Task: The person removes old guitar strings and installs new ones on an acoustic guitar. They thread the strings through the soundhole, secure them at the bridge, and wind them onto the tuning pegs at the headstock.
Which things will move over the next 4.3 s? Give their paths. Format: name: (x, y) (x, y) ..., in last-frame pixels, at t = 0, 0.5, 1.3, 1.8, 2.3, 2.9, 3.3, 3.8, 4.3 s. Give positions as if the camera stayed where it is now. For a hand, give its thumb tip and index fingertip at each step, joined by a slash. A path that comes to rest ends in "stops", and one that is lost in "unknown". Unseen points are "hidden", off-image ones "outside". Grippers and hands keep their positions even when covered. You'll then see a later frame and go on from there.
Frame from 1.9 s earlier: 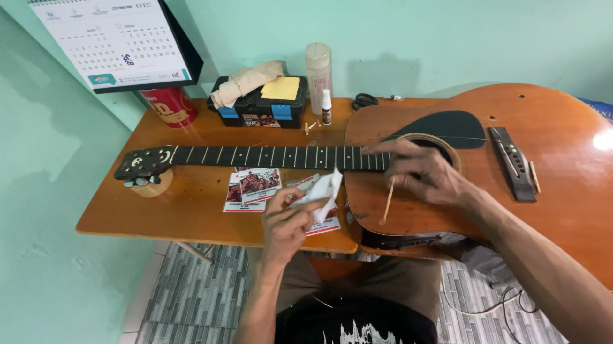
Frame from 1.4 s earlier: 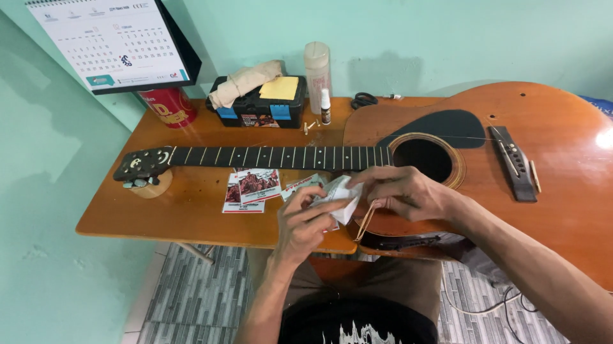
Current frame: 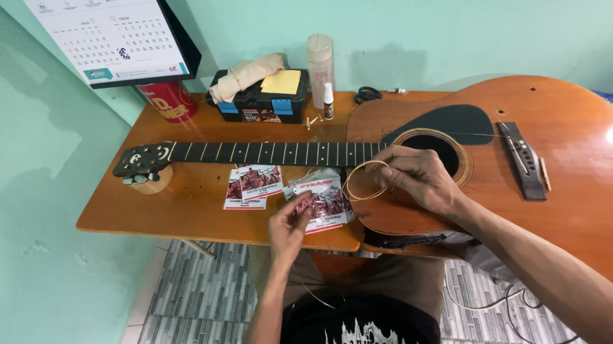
bronze guitar string: (367, 181) (365, 181) (362, 179) (362, 179) (368, 201) (366, 220) (365, 209) (364, 204) (362, 204)
red and white string packet: (321, 199) (316, 190) (304, 181) (293, 175) (293, 175) (293, 175) (293, 175) hidden hidden
red and white string packet: (306, 188) (306, 188) (306, 188) (317, 194) (299, 185) (328, 193) (313, 184) (309, 183) hidden
red and white string packet: (317, 220) (317, 220) (317, 220) (317, 220) (317, 220) (317, 220) (317, 220) (318, 216) (309, 186)
left hand: (310, 214)/(310, 196) (315, 209)/(305, 176) (319, 216)/(311, 191) (298, 211)/(309, 199) (293, 197)/(292, 194) (304, 199)/(307, 196) (290, 208)/(292, 200) (329, 232)/(326, 209) (302, 217)/(304, 208)
right hand: (382, 169)/(383, 190) (382, 167)/(381, 190) (378, 166)/(377, 189) (378, 166)/(376, 188) (377, 179)/(374, 194) (372, 198)/(375, 212) (375, 189)/(375, 203) (377, 183)/(376, 198) (375, 183)/(374, 199)

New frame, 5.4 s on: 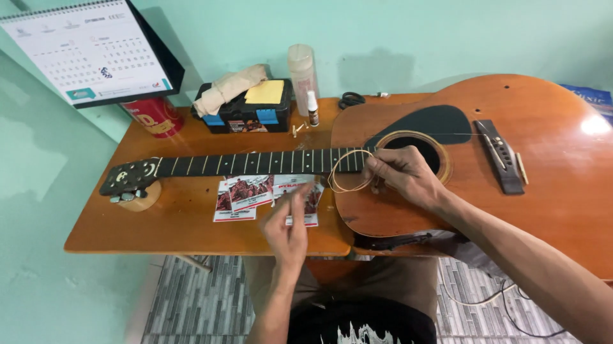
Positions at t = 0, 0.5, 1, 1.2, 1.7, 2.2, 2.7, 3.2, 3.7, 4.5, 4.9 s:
bronze guitar string: (351, 171) (374, 148) (370, 144) (366, 142) (371, 143) (369, 144) (375, 150) (366, 148) (370, 145) (372, 152) (370, 160)
left hand: (298, 196)/(309, 187) (347, 145)/(367, 148) (345, 148)/(358, 144) (343, 148)/(352, 142) (349, 148)/(358, 144) (348, 151)/(361, 147) (335, 149)/(366, 145) (335, 155)/(355, 133) (367, 165)/(365, 131) (359, 163)/(361, 142) (357, 164)/(350, 128)
right hand: (367, 161)/(365, 183) (385, 131)/(378, 139) (388, 141)/(383, 120) (403, 130)/(389, 113) (385, 157)/(389, 128) (384, 136)/(382, 116) (384, 131)/(374, 137) (369, 163)/(366, 161) (384, 141)/(373, 145) (389, 131)/(379, 135) (389, 139)/(378, 144)

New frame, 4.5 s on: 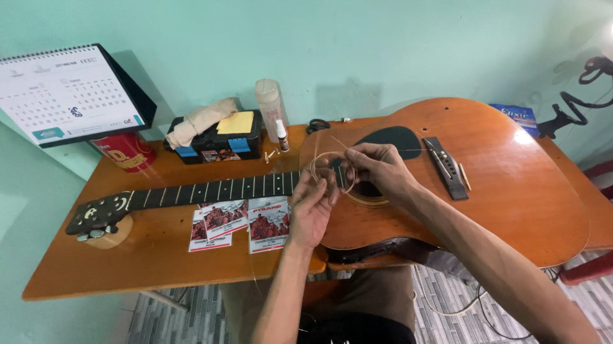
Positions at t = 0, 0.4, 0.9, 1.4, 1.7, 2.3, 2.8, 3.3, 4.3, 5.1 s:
bronze guitar string: (334, 172) (333, 179) (327, 163) (334, 164) (333, 166) (347, 169) (351, 165) (355, 175) (354, 174) (364, 166)
left hand: (323, 182)/(324, 164) (321, 183)/(313, 151) (330, 188)/(317, 154) (316, 183)/(321, 153) (303, 201)/(326, 144) (268, 238)/(338, 155) (307, 229)/(338, 150) (333, 178)/(351, 163) (301, 165)/(322, 166) (308, 173)/(328, 159)
right hand: (347, 152)/(340, 157) (348, 159)/(340, 164) (351, 172)/(340, 130) (355, 172)/(346, 128) (351, 177)/(347, 122) (353, 150)/(349, 135) (349, 146)/(343, 138) (360, 143)/(359, 137) (379, 143)/(353, 122) (394, 123)/(368, 112)

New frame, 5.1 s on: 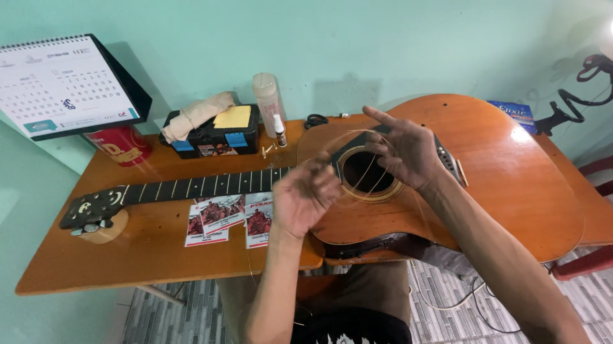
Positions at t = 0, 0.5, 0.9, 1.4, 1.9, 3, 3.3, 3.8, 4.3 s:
bronze guitar string: (362, 162) (342, 159) (330, 154) (318, 155) (326, 166) (333, 186) (331, 190) (343, 185) (344, 184)
left hand: (307, 170)/(326, 155) (258, 148)/(313, 135) (222, 160)/(247, 146) (228, 170)/(237, 183) (264, 167)/(283, 177) (266, 154)/(287, 148) (288, 153)/(297, 147) (290, 173)/(297, 154) (283, 177)/(294, 162)
right hand: (393, 120)/(367, 109) (379, 129)/(365, 115) (393, 126)/(367, 113) (418, 115)/(393, 101) (387, 126)/(384, 89) (372, 139)/(363, 140) (365, 146)/(358, 138) (400, 117)/(403, 96) (376, 129)/(369, 143)

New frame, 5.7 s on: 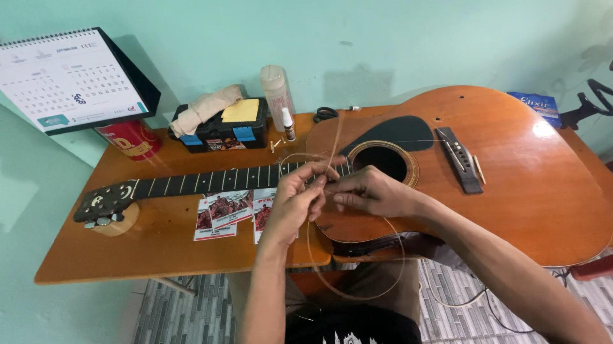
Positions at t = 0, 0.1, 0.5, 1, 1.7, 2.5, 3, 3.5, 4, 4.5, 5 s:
bronze guitar string: (350, 215) (345, 215) (329, 215) (319, 207) (343, 212) (342, 173) (342, 175) (345, 179) (342, 175) (346, 171) (413, 159)
cream bridge pin: hidden hidden hidden hidden hidden hidden (265, 138) (276, 133) (289, 127) (304, 120) (503, 124)
left hand: (327, 177)/(343, 172) (323, 177)/(340, 175) (311, 184)/(327, 188) (281, 175)/(285, 162) (298, 169)/(308, 171) (338, 176)/(341, 171) (334, 188)/(338, 179) (343, 185)/(339, 187) (339, 182)/(337, 183) (334, 181)/(341, 176) (408, 161)/(410, 163)
right hand: (333, 198)/(329, 209) (333, 194)/(328, 195) (352, 149)/(364, 125) (361, 139)/(348, 149) (340, 167)/(329, 174) (353, 165)/(343, 146) (280, 145)/(282, 146) (275, 154)/(279, 151) (269, 152)/(278, 150) (305, 125)/(304, 116) (497, 129)/(502, 118)

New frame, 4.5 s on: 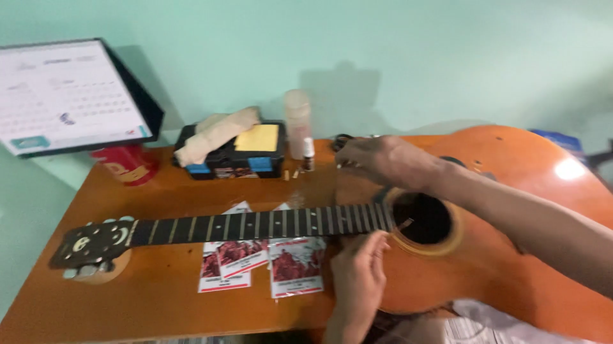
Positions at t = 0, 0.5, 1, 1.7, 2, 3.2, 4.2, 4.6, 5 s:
bronze guitar string: (395, 230) (480, 222) (426, 226) (415, 225) (412, 229) (423, 229) (411, 227) (418, 233) (421, 231)
cream bridge pin: (339, 165) (567, 176) (566, 169) (513, 187) (504, 185) (499, 192) (500, 188) hidden hidden
left hand: (380, 242)/(388, 235) (475, 226)/(474, 225) (496, 193)/(498, 197) (473, 186)/(479, 193) (475, 188)/(480, 193) (493, 192)/(488, 198) (475, 192)/(471, 198) (487, 192)/(483, 201) (494, 189)/(482, 195)
right hand: (342, 173)/(339, 161) (561, 182)/(566, 169) (557, 172)/(562, 164) (517, 184)/(516, 176) (510, 185)/(508, 177) (510, 193)/(502, 196) (505, 194)/(504, 192) (504, 193)/(502, 192) (503, 184)/(496, 185)

